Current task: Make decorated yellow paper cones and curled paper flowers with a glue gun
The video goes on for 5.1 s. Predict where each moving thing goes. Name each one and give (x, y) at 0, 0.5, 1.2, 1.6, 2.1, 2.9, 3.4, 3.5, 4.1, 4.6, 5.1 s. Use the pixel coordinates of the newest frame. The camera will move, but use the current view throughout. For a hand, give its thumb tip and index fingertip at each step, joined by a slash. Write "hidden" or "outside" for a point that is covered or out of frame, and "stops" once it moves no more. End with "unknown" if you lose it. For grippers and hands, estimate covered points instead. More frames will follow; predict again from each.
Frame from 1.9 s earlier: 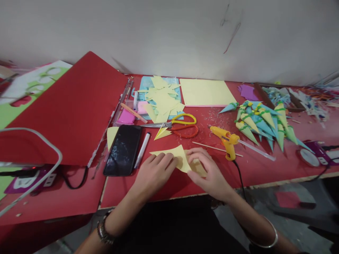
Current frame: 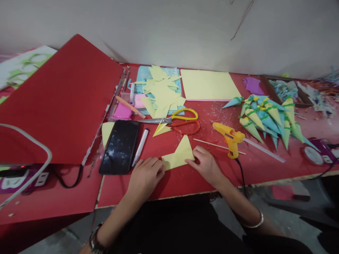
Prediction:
folded yellow paper triangle: (181, 155) (181, 152) (181, 153) (181, 154) (182, 154) (178, 152) (185, 162) (186, 163) (187, 163) (186, 159) (185, 160)
left hand: (162, 164)/(160, 171) (185, 190)/(186, 166) (165, 194)/(168, 171) (163, 195)/(168, 171) (161, 195)/(166, 172) (153, 167)/(161, 162) (176, 167)/(182, 162) (176, 164)/(181, 159) (178, 161)/(179, 151) (178, 159)/(180, 148) (178, 158)/(181, 145)
right hand: (186, 157)/(196, 164) (185, 157)/(193, 164) (178, 178)/(171, 169) (189, 175)/(182, 164) (202, 170)/(195, 161) (188, 156)/(184, 160) (201, 159)/(192, 165) (198, 155)/(190, 161) (190, 149)/(187, 148) (190, 146)/(187, 145) (192, 151)/(186, 152)

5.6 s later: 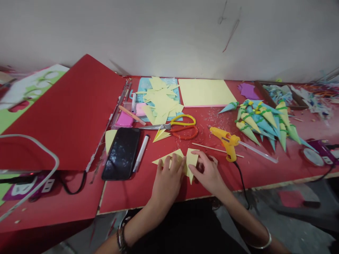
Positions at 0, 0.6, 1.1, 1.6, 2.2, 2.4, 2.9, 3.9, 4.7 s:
folded yellow paper triangle: (177, 159) (177, 159) (177, 161) (174, 164) (173, 163) (171, 162) (176, 171) (174, 160) (174, 160)
yellow paper strip: (192, 162) (199, 166) (208, 169) (175, 130) (161, 113) (161, 113) hidden hidden hidden
left hand: (180, 171)/(185, 157) (181, 171)/(186, 158) (184, 172)/(186, 159) (170, 131)/(166, 136) (161, 131)/(162, 122) (163, 149)/(166, 140) (164, 181)/(176, 163) (167, 171)/(165, 174) (166, 167)/(159, 175)
right hand: (191, 164)/(190, 155) (203, 168)/(197, 168) (210, 170)/(205, 172) (182, 155)/(185, 139) (179, 169)/(181, 149) (179, 168)/(177, 149) (185, 167)/(181, 170) (184, 162)/(186, 169) (182, 155)/(186, 160)

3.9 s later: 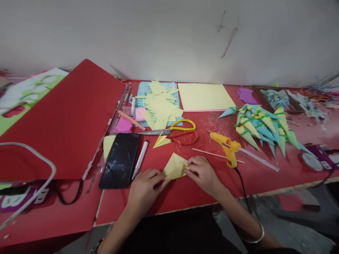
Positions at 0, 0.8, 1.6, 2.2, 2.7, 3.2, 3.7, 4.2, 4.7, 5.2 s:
folded yellow paper triangle: (175, 167) (175, 166) (175, 166) (175, 166) (176, 166) (177, 166) (178, 167) (170, 167) (166, 171) (168, 171)
left hand: (168, 178)/(166, 180) (166, 173)/(160, 182) (162, 178)/(174, 170) (158, 180)/(174, 165) (158, 180)/(174, 165) (159, 179)/(175, 165) (152, 179)/(174, 177) (145, 187)/(169, 178) (121, 207)/(152, 189) (157, 180)/(155, 167)
right hand: (185, 169)/(187, 175) (183, 161)/(187, 166) (183, 159)/(185, 164) (176, 176)/(169, 172) (168, 193)/(162, 182) (200, 177)/(190, 170) (207, 172)/(199, 167) (178, 188)/(170, 173) (180, 187)/(171, 174) (178, 176)/(175, 163)

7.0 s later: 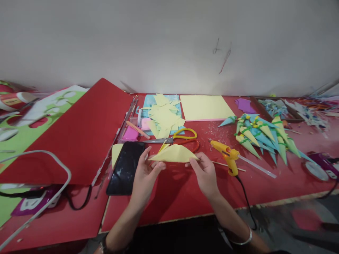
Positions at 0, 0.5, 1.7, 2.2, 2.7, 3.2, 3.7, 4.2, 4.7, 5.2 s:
folded yellow paper triangle: (174, 155) (170, 147) (176, 152) (178, 157) (171, 164) (168, 161) (168, 162) (168, 160) (175, 165) (173, 164)
left hand: (164, 162)/(155, 148) (169, 153)/(169, 162) (172, 159)/(170, 163) (174, 164)/(177, 163) (176, 165)/(178, 166) (174, 162)/(177, 159) (174, 161)/(177, 163) (170, 158)/(165, 172) (172, 163)/(166, 175) (166, 159)/(163, 173)
right hand: (189, 157)/(191, 163) (182, 152)/(185, 145) (176, 160)/(173, 155) (175, 163)/(173, 159) (173, 174)/(168, 171) (177, 159)/(179, 163) (178, 158)/(179, 155) (178, 158)/(178, 164) (176, 160)/(178, 165) (176, 162)/(178, 169)

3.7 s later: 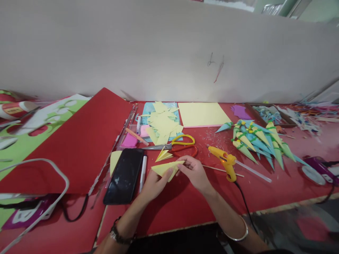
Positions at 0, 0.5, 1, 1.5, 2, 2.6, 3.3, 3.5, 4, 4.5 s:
folded yellow paper triangle: (167, 169) (167, 167) (174, 171) (172, 170) (173, 168) (170, 185) (170, 172) (163, 163) (165, 161) (167, 176)
left hand: (173, 168)/(176, 170) (168, 164)/(164, 179) (171, 170)/(165, 183) (165, 166)/(162, 181) (164, 167)/(163, 177) (163, 180)/(156, 192) (167, 169)/(164, 173) (162, 161)/(162, 167) (164, 162)/(167, 162) (167, 172)/(163, 177)
right hand: (177, 164)/(177, 162) (177, 164)/(177, 171) (175, 167)/(177, 172) (175, 168)/(177, 176) (176, 167)/(176, 174) (164, 182)/(167, 191) (170, 172)/(167, 186) (178, 169)/(175, 165) (180, 162)/(176, 162) (172, 177)/(163, 173)

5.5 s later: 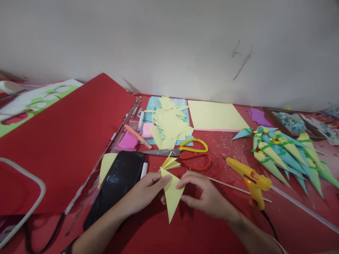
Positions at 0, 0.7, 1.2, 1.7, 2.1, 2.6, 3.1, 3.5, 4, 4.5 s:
folded yellow paper triangle: (172, 193) (175, 192) (175, 189) (174, 189) (173, 186) (175, 187) (173, 187) (175, 185) (178, 185) (175, 180)
left hand: (175, 177)/(172, 195) (180, 204)/(185, 190) (180, 188)/(180, 192) (178, 186)/(180, 190) (176, 183)/(178, 188) (176, 182)/(175, 190) (175, 177)/(169, 192) (175, 182)/(169, 202) (178, 191)/(179, 208) (180, 185)/(178, 196)
right hand: (180, 198)/(176, 192) (183, 187)/(181, 191) (182, 186)/(182, 184) (181, 187)/(188, 203) (184, 183)/(184, 197) (186, 188)/(188, 200) (192, 186)/(179, 183) (187, 191)/(180, 191) (186, 182)/(187, 187) (181, 187)/(177, 178)

